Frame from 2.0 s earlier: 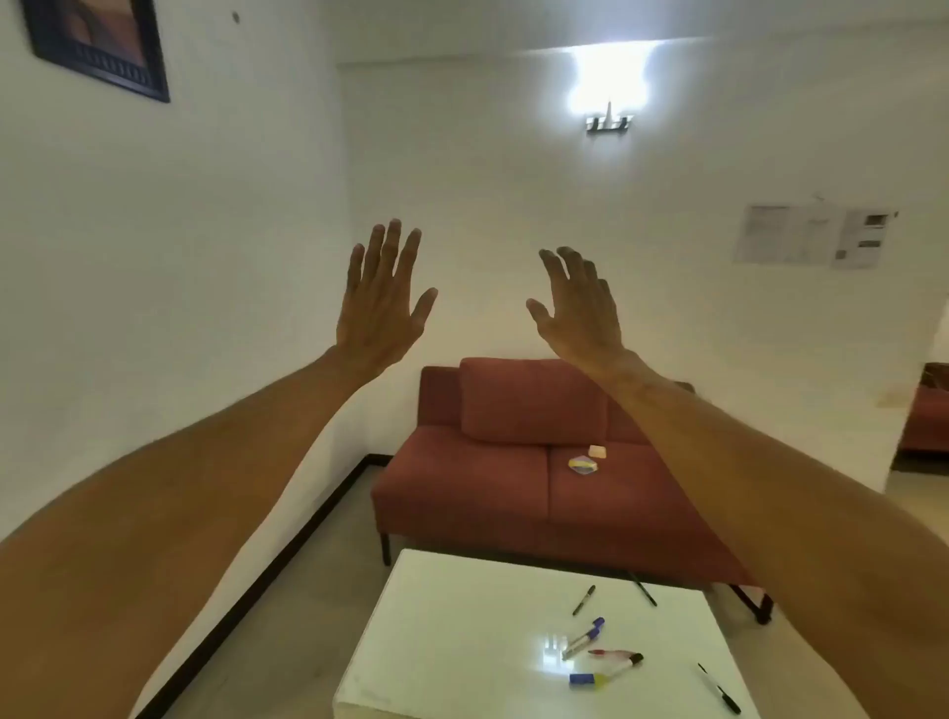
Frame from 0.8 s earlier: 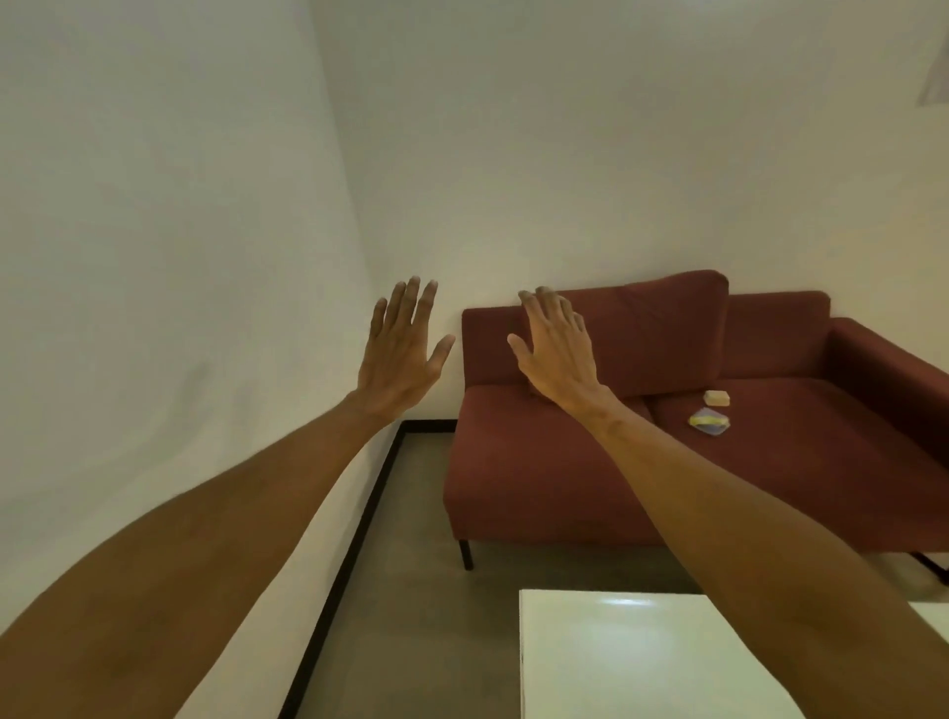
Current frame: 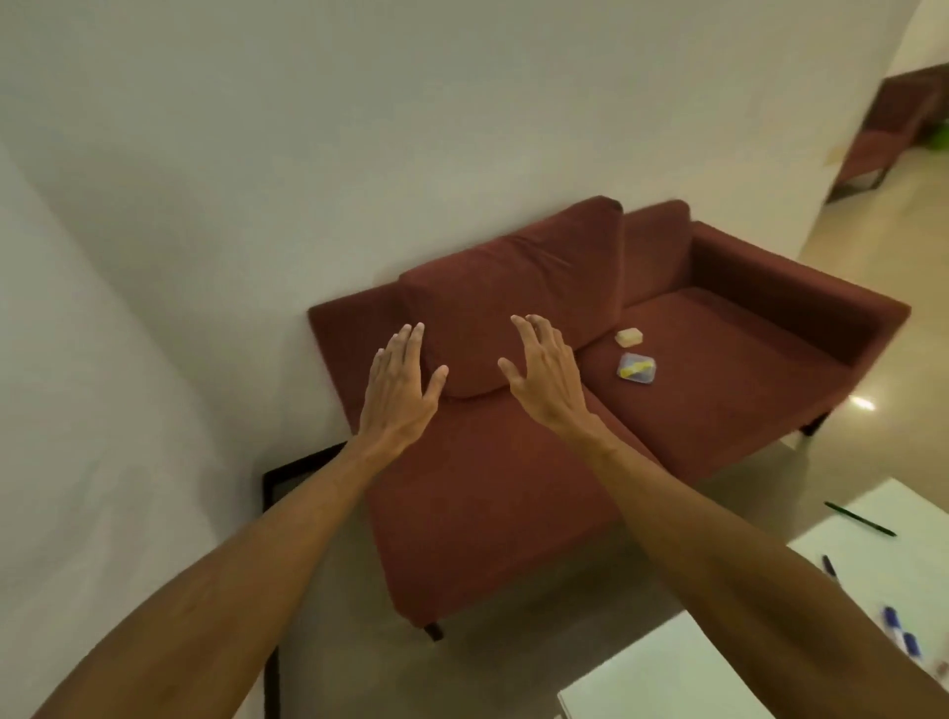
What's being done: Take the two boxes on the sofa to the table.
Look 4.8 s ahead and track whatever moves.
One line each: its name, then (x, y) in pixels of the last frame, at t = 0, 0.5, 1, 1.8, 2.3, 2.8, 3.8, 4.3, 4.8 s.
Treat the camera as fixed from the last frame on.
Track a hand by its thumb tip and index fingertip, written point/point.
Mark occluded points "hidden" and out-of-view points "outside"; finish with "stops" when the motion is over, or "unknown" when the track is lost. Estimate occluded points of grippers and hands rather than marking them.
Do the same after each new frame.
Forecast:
square box with gray-blue lid: (636, 369) (636, 369) (636, 369) (636, 369) (640, 365) (642, 346) (762, 409) (854, 553) (861, 643)
small box with pink lid: (629, 338) (629, 338) (629, 338) (629, 338) (627, 337) (649, 328) (823, 425) (921, 630) outside
left hand: (442, 367)/(417, 324) (523, 326)/(512, 298) (589, 317)/(581, 299) (642, 341)/(620, 333) (662, 370)/(628, 348) (662, 349)/(629, 331) (773, 395)/(773, 412) (868, 528)/(863, 556) (862, 614)/(865, 640)
right hand: (503, 360)/(518, 318) (573, 326)/(591, 300) (630, 316)/(642, 299) (655, 323)/(654, 314) (639, 347)/(626, 326) (652, 332)/(653, 321) (808, 421)/(839, 430) (907, 624)/(933, 646) outside

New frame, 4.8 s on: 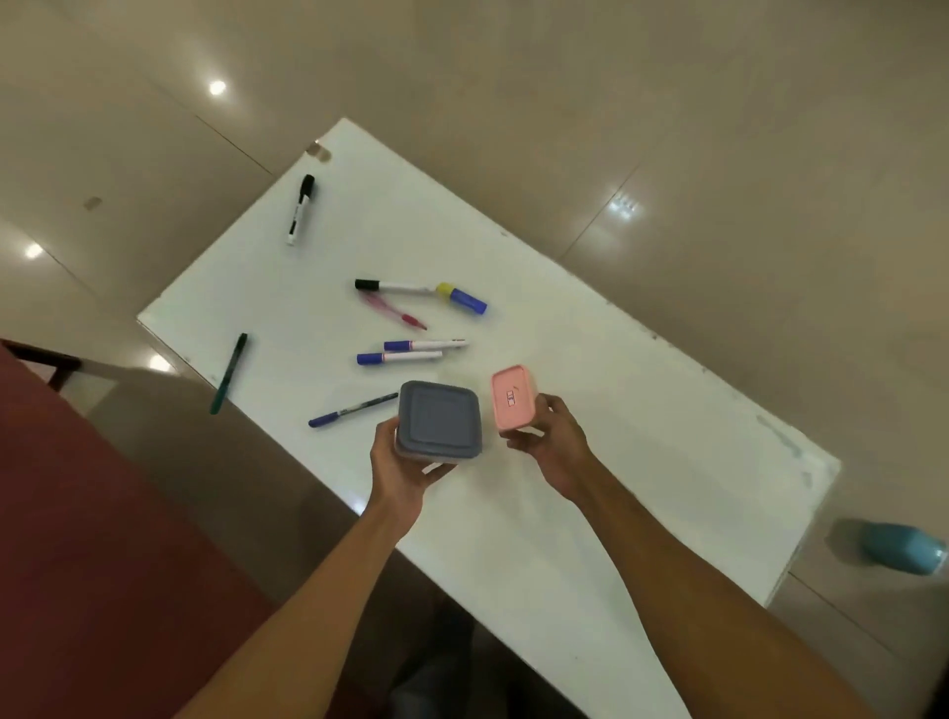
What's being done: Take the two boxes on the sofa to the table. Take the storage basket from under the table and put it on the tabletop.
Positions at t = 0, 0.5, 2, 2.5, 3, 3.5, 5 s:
square box with gray-blue lid: (439, 421) (429, 432) (399, 404) stops
small box with pink lid: (513, 399) (498, 389) (460, 368) stops
left hand: (404, 423)/(432, 415) (406, 427)/(397, 424) (515, 478)/(485, 463) outside outside outside (740, 363)/(732, 380)
right hand: (534, 403)/(527, 406) (513, 392)/(513, 396) (644, 476)/(646, 455) outside outside outside (656, 322)/(637, 326)

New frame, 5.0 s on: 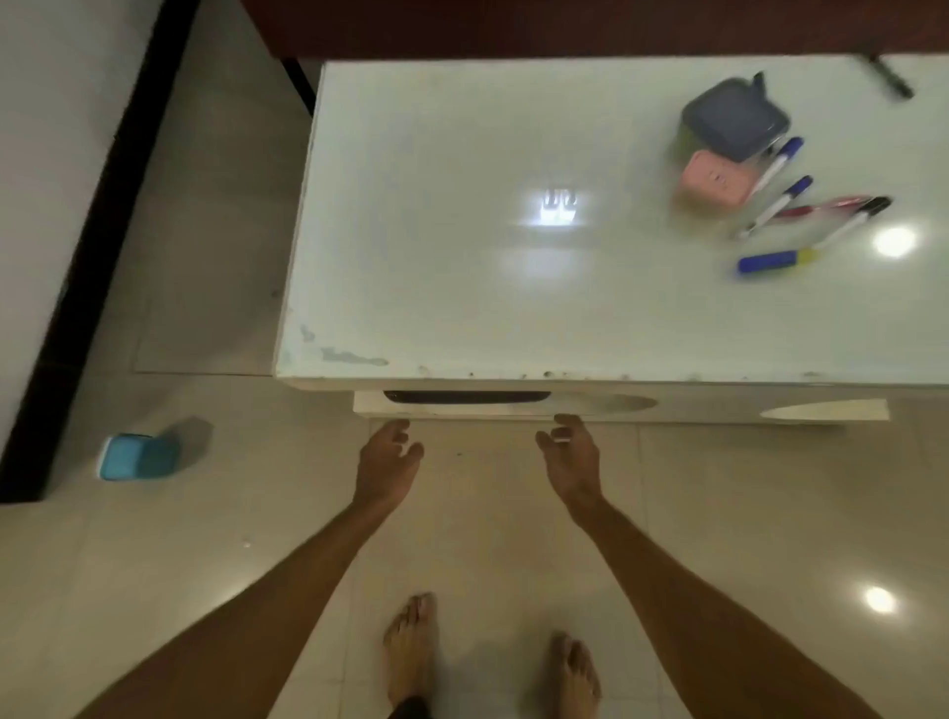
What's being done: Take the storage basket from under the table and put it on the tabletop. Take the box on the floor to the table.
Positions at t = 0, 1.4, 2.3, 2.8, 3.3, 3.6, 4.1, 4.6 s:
gray perforated storage basket: (466, 396) (440, 522) (475, 223) (483, 198) stops
pink compartmented pen holder: hidden (340, 545) (378, 225) (398, 211) stops
left hand: (418, 449)/(412, 430) (301, 601)/(282, 568) (331, 246)/(320, 227) (365, 233)/(342, 224) (239, 304)/(212, 275) (11, 432)/(14, 407) (9, 491)/(16, 493) (93, 471)/(118, 473)
right hand: (537, 436)/(550, 423) (599, 558)/(590, 533) (632, 296)/(622, 268) (603, 258)/(627, 234) (451, 346)/(477, 294) (194, 423)/(209, 373) (66, 442)/(89, 421) (93, 429)/(119, 432)

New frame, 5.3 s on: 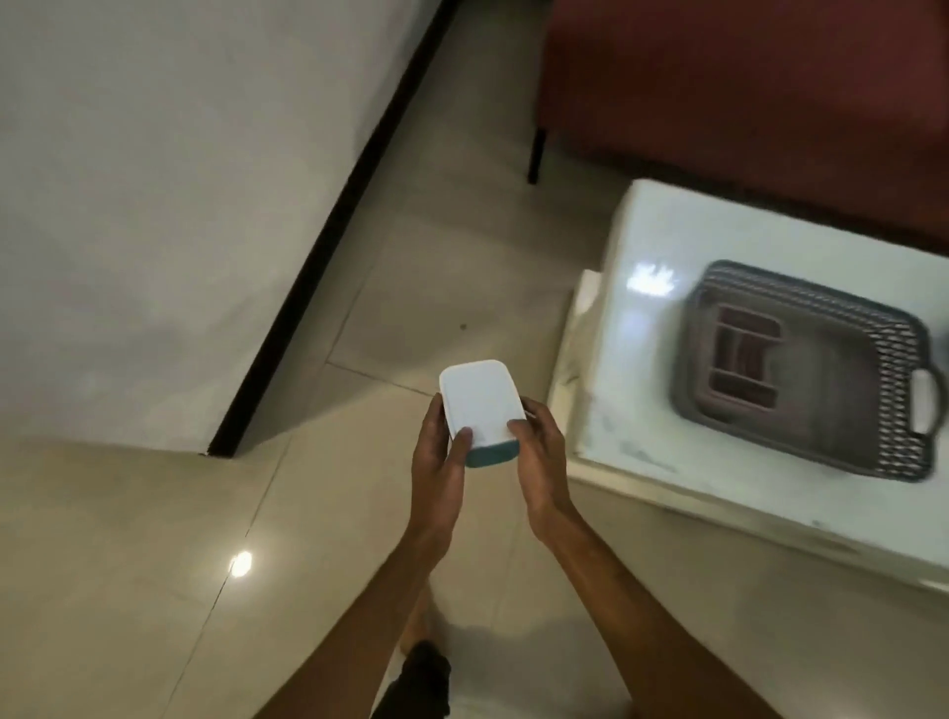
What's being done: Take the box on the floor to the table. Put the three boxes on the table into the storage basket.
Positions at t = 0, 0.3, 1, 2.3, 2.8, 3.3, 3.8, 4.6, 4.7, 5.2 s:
square box with gray-blue lid: outside outside outside outside outside (896, 352) (844, 353) (850, 344) stops
teal box with white lid: (482, 409) (802, 457) outside outside stops
left hand: (474, 425)/(452, 390) (821, 492)/(794, 428) outside outside outside (879, 332)/(858, 308) (818, 364)/(813, 328) (892, 344)/(903, 314) (947, 348)/outside outside/(944, 360)
right hand: (510, 422)/(508, 400) (850, 504)/(847, 465) outside outside outside outside (885, 390)/(883, 362) outside outside outside

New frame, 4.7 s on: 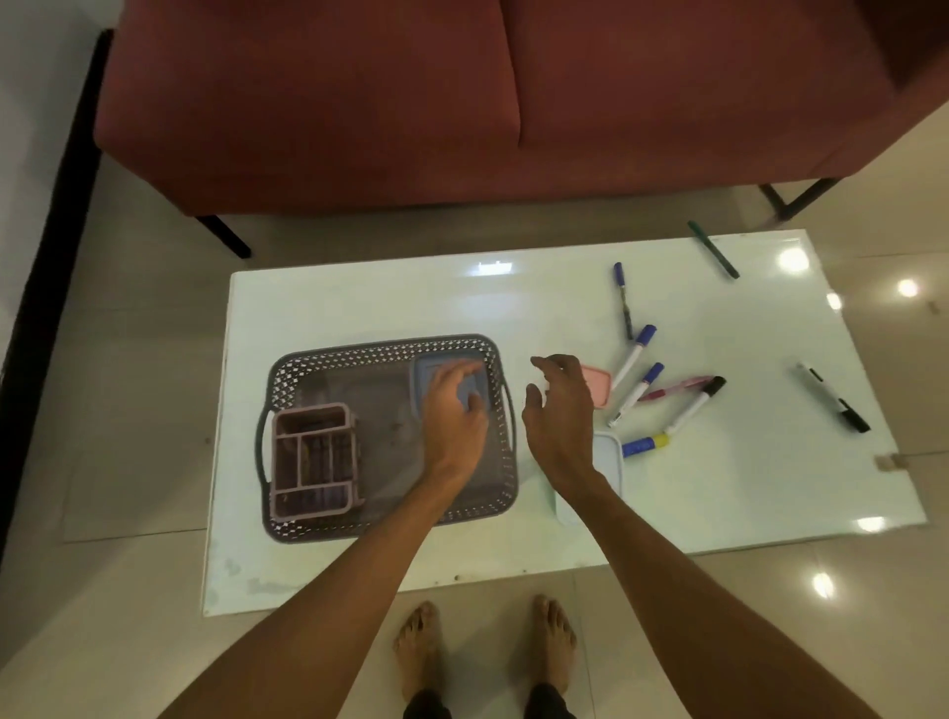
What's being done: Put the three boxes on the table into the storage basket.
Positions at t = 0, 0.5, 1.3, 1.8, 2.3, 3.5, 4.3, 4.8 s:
small box with pink lid: (593, 387) (582, 384) (407, 365) (331, 384) (323, 388) stops
teal box with white lid: (599, 470) (599, 470) (599, 470) (599, 470) (599, 470) (586, 475) (450, 457) (443, 469)
left hand: (472, 393)/(480, 363) (564, 383)/(549, 363) (387, 369)/(378, 351) (302, 384)/(303, 380) (291, 384)/(296, 387) (573, 478)/(545, 450) (423, 471)/(416, 446) (421, 496)/(410, 478)
right hand: (536, 387)/(536, 359) (606, 386)/(619, 372) (435, 362)/(429, 344) (352, 390)/(352, 381) (358, 382)/(354, 372) (614, 484)/(623, 467) (486, 462)/(479, 456) (478, 468)/(463, 454)

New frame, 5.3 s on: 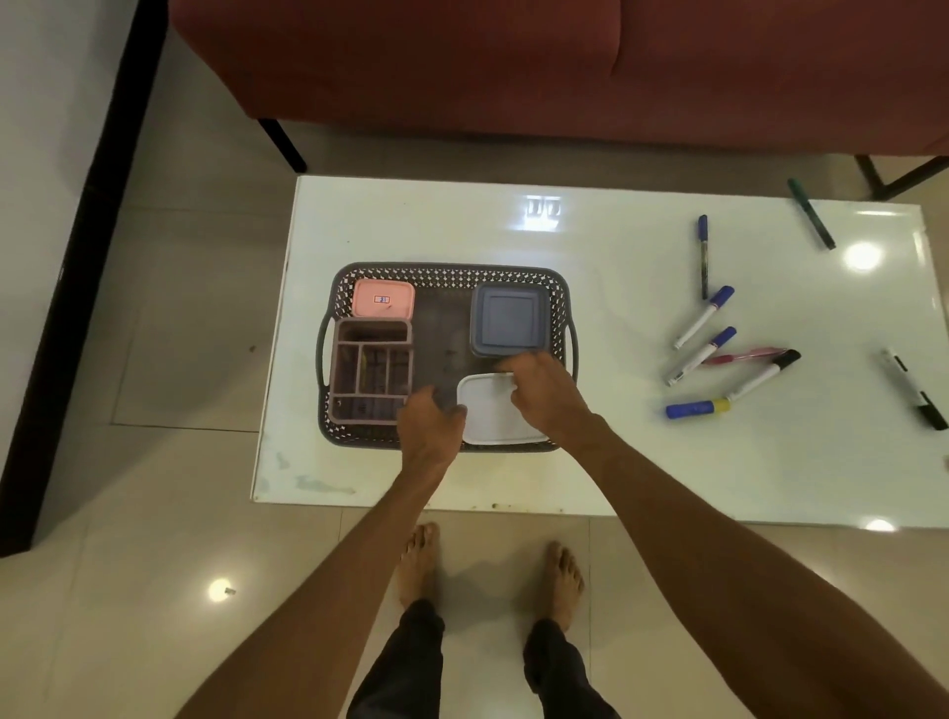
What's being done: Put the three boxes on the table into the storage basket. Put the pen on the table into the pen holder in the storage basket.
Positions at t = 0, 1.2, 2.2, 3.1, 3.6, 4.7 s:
white marker with blue cap: (703, 317) (703, 317) (717, 308) (467, 281) (305, 301) (325, 314)
white marker with blue cap: (701, 356) (701, 356) (714, 346) (551, 292) (379, 295) (391, 323)
left hand: (464, 407)/(446, 393) (465, 400)/(453, 376) (712, 328)/(696, 316) (479, 312)/(470, 286) (334, 319)/(316, 303) (409, 351)/(392, 317)
right hand: (520, 390)/(500, 368) (549, 409)/(548, 370) (696, 348)/(707, 362) (536, 314)/(546, 299) (379, 314)/(387, 293) (462, 354)/(476, 310)

